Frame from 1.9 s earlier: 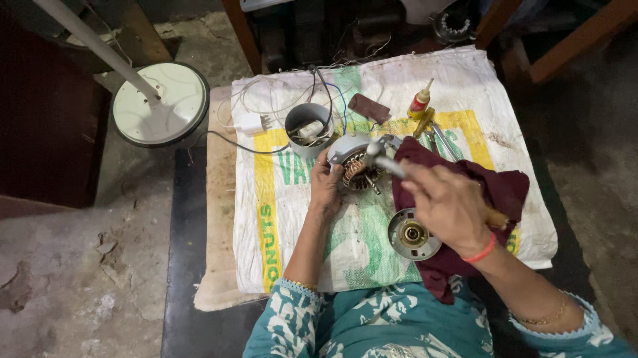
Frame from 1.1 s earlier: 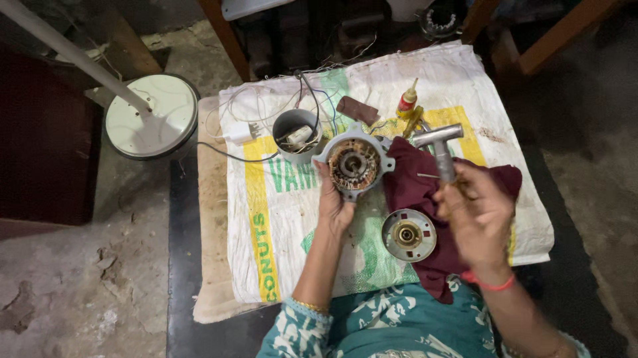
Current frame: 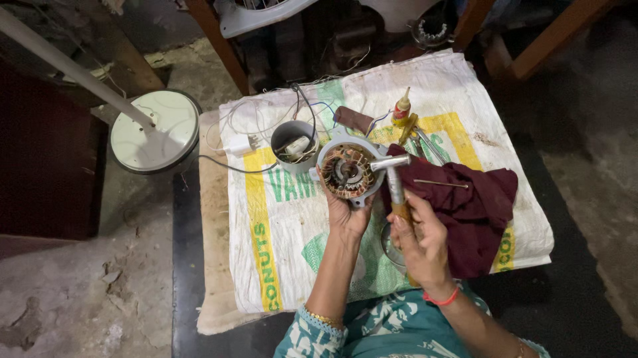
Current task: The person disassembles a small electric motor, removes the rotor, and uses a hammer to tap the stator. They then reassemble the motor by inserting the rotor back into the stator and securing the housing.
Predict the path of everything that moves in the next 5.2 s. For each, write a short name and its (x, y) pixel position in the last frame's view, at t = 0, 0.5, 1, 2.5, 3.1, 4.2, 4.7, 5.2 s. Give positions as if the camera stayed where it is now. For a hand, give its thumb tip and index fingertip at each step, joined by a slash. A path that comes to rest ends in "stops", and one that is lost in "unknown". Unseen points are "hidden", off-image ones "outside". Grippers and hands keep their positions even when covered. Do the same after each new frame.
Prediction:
hammer with wooden handle: (402, 214) (420, 210) (411, 214) (440, 194) (444, 214) (455, 210) (489, 187) (456, 186)
grey motor housing with copper stator: (348, 168) (350, 168) (354, 163) (361, 164) (362, 165) (358, 175) (352, 181) (356, 184)
left hand: (319, 172)/(344, 156) (320, 171)/(345, 156) (326, 167)/(332, 152) (336, 162)/(350, 151) (336, 165)/(348, 150) (330, 175)/(345, 159) (319, 181)/(343, 169) (326, 188)/(342, 170)
right hand: (398, 218)/(403, 191) (414, 215)/(422, 190) (408, 215)/(416, 189) (432, 202)/(420, 190) (444, 222)/(427, 211) (447, 221)/(437, 202) (477, 194)/(474, 171) (443, 193)/(435, 169)

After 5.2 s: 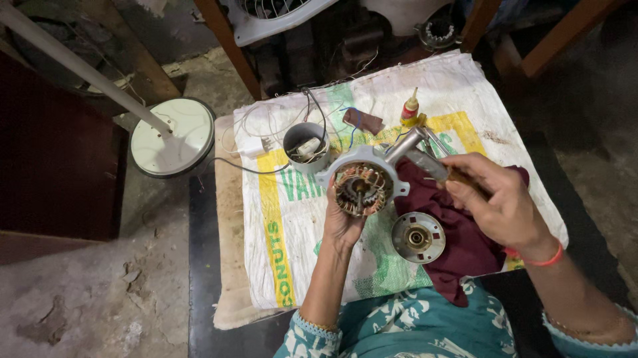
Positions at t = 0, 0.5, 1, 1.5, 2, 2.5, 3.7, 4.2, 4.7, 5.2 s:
hammer with wooden handle: (459, 180) (444, 173) (445, 174) (469, 164) (456, 171) stops
grey motor housing with copper stator: (362, 182) (369, 187) (370, 187) (355, 181) (351, 174) (348, 169) (356, 168) (351, 167) (352, 167) (347, 165)
round grey motor end cover: (419, 237) (419, 237) (419, 237) (419, 237) (419, 237) (419, 237) (397, 222) (376, 217) (401, 191) (366, 174)
left hand: (332, 185)/(348, 168) (339, 180)/(357, 170) (341, 180)/(358, 170) (339, 176)/(337, 162) (339, 173)/(337, 159) (331, 171)/(333, 162) (335, 174)/(334, 159) (330, 171)/(332, 156) stops
right hand: (447, 188)/(439, 164) (431, 181)/(425, 161) (431, 178)/(426, 160) (452, 159)/(453, 150) (357, 183)/(359, 157) (368, 173)/(361, 151) (391, 246)/(393, 180) (356, 237)/(378, 187) (426, 212)/(394, 156) (354, 195)/(361, 146)

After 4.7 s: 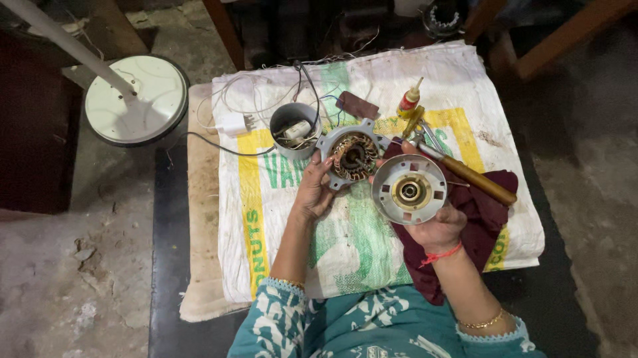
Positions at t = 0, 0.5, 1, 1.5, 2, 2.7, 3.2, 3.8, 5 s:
round grey motor end cover: (409, 189) (370, 167) (361, 164) (361, 163) (362, 163) (362, 165) (362, 164) (362, 162) (362, 156)
right hand: (441, 217)/(406, 150) (358, 189)/(375, 137) (351, 187)/(365, 138) (347, 185)/(372, 132) (349, 185)/(370, 133) (352, 187)/(375, 132) (364, 188)/(366, 138) (375, 187)/(359, 136) (356, 193)/(373, 122)

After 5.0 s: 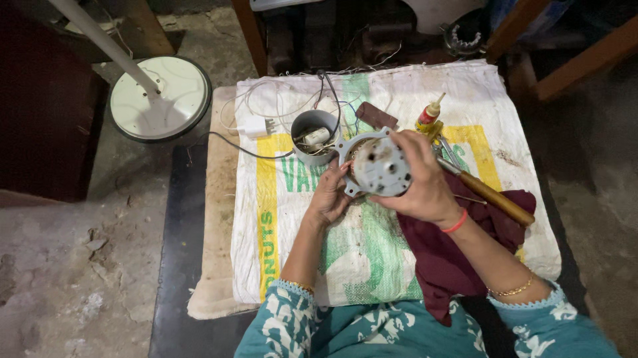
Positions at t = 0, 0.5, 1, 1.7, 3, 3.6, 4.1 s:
right hand: (372, 204)/(395, 135) (379, 201)/(402, 135) (376, 197)/(388, 141) (385, 196)/(381, 144) (384, 197)/(378, 144) (384, 200)/(377, 145) (372, 200)/(383, 139)

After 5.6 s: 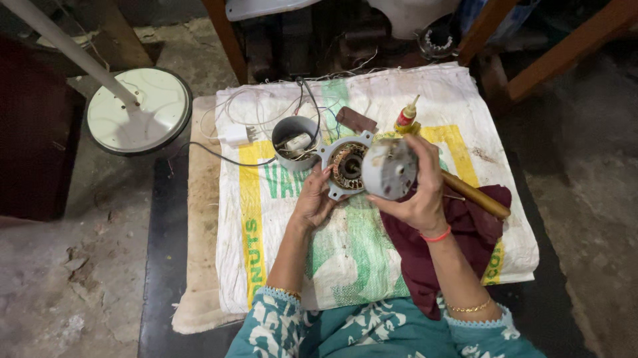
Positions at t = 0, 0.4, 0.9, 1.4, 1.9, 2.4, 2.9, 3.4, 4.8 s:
grey motor housing with copper stator: (350, 165) (349, 166) (349, 166) (349, 166) (351, 172) (358, 175) stops
round grey motor end cover: (391, 169) (363, 174) (360, 173) (360, 173) (359, 175) (367, 179) stops
left hand: (328, 170)/(333, 155) (328, 171)/(335, 160) (326, 172)/(334, 160) (327, 171)/(337, 162) (330, 172)/(341, 165) (339, 174)/(344, 157) stops
right hand: (371, 197)/(409, 139) (355, 200)/(376, 143) (351, 198)/(370, 142) (349, 200)/(368, 140) (344, 203)/(368, 140) (367, 209)/(374, 152) (371, 208)/(377, 155) (363, 206)/(381, 151) (360, 207)/(362, 160)

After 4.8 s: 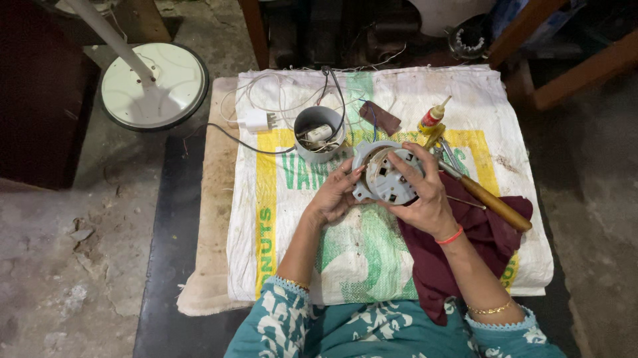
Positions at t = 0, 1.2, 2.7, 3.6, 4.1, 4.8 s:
left hand: (359, 172)/(366, 155) (365, 178)/(371, 158) (373, 185)/(374, 159) (372, 181)/(373, 158) stops
right hand: (380, 205)/(389, 157) (377, 205)/(410, 153) (379, 211)/(413, 161) (378, 198)/(416, 154) (372, 198)/(416, 151) (371, 192)/(420, 150)

